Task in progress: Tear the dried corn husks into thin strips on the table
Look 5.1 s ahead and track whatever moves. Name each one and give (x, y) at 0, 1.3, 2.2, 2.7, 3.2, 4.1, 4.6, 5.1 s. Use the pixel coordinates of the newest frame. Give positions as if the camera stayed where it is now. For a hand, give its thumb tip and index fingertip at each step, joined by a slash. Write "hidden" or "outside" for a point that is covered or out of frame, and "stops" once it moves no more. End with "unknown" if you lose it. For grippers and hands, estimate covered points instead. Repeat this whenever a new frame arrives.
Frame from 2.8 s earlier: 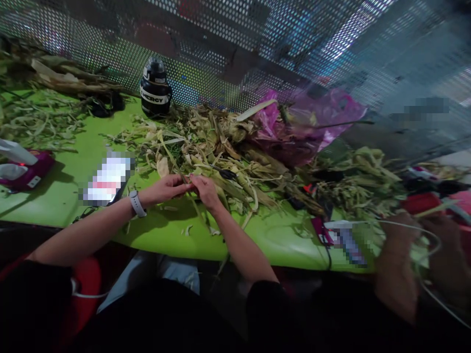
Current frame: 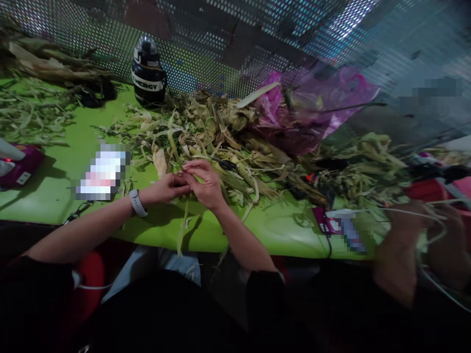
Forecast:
long pale green corn husk strip: (184, 182) (186, 170) (183, 165) (185, 162) (183, 163) (180, 167) (179, 166) (191, 167)
left hand: (196, 191)/(184, 197) (182, 172)/(182, 173) (181, 169)/(179, 169) (180, 166)/(182, 165) (178, 170)/(175, 170) (178, 161)/(177, 156) (179, 164)/(179, 164) (185, 169)/(186, 165)
right hand: (184, 172)/(180, 173) (185, 175)/(185, 177) (187, 173)/(189, 172) (194, 165)/(196, 169) unknown

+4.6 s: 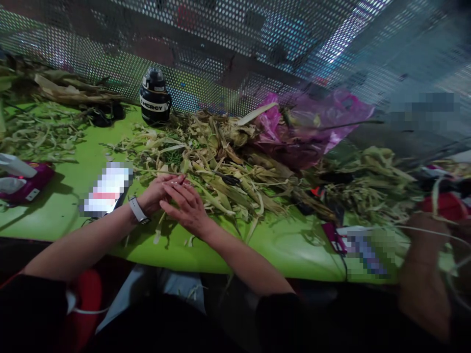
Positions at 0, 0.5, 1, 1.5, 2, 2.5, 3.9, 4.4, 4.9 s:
long pale green corn husk strip: (184, 181) (195, 183) (197, 183) (183, 180) (193, 184) (187, 178) (195, 185) (188, 175) (189, 184)
left hand: (184, 180)/(183, 180) (190, 185)/(191, 181) (194, 194)/(193, 186) (184, 178)/(184, 174) (190, 189)/(190, 192) (183, 175)/(180, 169) (189, 190)/(179, 194) (181, 176)/(173, 178) (185, 186)/(181, 181)
right hand: (170, 207)/(159, 205) (202, 180)/(200, 182) (201, 179)/(200, 182) (183, 198)/(184, 200) (197, 179)/(196, 184) (199, 175)/(192, 186) (226, 165)/(222, 167) (211, 186)/(211, 181) (213, 175)/(208, 182)

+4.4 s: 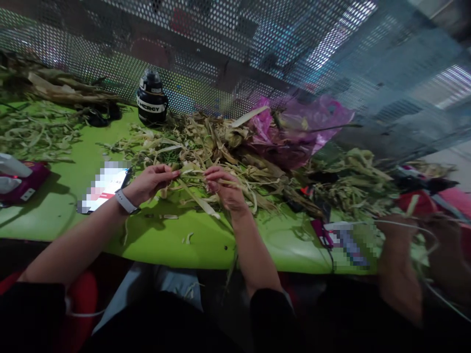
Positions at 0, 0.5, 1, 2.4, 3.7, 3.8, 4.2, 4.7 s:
long pale green corn husk strip: (186, 175) (187, 183) (185, 185) (186, 191) (187, 197) (188, 197) (192, 205) (189, 193)
left hand: (179, 175)/(171, 177) (183, 184)/(179, 180) (181, 183)/(173, 177) (187, 192)/(179, 185) (191, 204)/(191, 206) (191, 204)/(191, 208) (194, 217)/(189, 222) (194, 201)/(190, 203)
right hand: (209, 184)/(208, 180) (210, 174)/(205, 181) (201, 181)/(194, 188) (188, 192)/(190, 202) (188, 187)/(191, 189) (190, 185)/(193, 188) (197, 174)/(200, 179) (203, 174)/(198, 172)

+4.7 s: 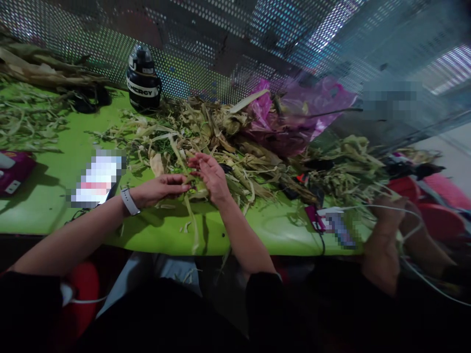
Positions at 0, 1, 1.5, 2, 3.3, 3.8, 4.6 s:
long pale green corn husk strip: (185, 182) (184, 175) (186, 170) (177, 179) (188, 176) (190, 181) (190, 180)
left hand: (191, 190)/(187, 192) (185, 176)/(180, 177) (181, 169)/(175, 170) (184, 172)/(184, 176) (188, 176)/(176, 187) (195, 194)/(184, 205) (187, 172)/(186, 186)
right hand: (200, 163)/(195, 161) (191, 176)/(195, 182) (194, 173)/(195, 174) (171, 194)/(174, 197) (194, 165)/(200, 179) (197, 172)/(191, 170) (196, 177)/(196, 187)

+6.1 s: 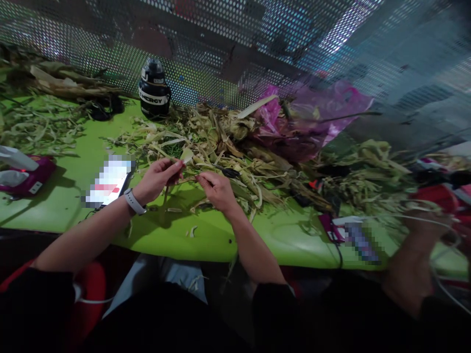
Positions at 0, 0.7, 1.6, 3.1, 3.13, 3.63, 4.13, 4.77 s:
long pale green corn husk strip: (188, 169) (193, 179) (193, 182) (185, 155) (185, 154) (182, 165) (184, 175) (188, 175)
left hand: (186, 164)/(183, 170) (198, 183)/(191, 193) (200, 195)/(191, 202) (180, 164)/(180, 154) (180, 164)/(179, 154) (184, 166)/(179, 159) (186, 168)/(180, 177) unknown
right hand: (197, 179)/(194, 183) (202, 171)/(197, 174) (195, 179)/(193, 176) (172, 196)/(175, 184) (172, 196)/(174, 184) (184, 188)/(180, 186) (187, 185)/(183, 183) (196, 176)/(196, 178)

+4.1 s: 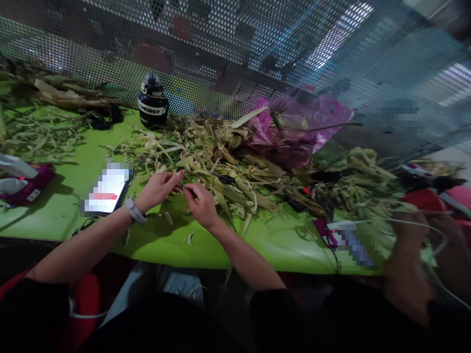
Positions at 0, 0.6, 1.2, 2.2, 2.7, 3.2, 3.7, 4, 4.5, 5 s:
long pale green corn husk strip: (182, 181) (186, 181) (191, 181) (187, 179) (196, 177) (195, 177) (186, 179) (185, 182) (193, 180) (191, 185)
right hand: (184, 192)/(181, 190) (194, 183)/(193, 185) (192, 182)/(192, 185) (190, 183)/(190, 182) (195, 177)/(196, 182) (193, 175)/(193, 181) (188, 186)/(187, 174) (187, 189)/(181, 185) (195, 178)/(195, 185) (213, 191)/(200, 181)

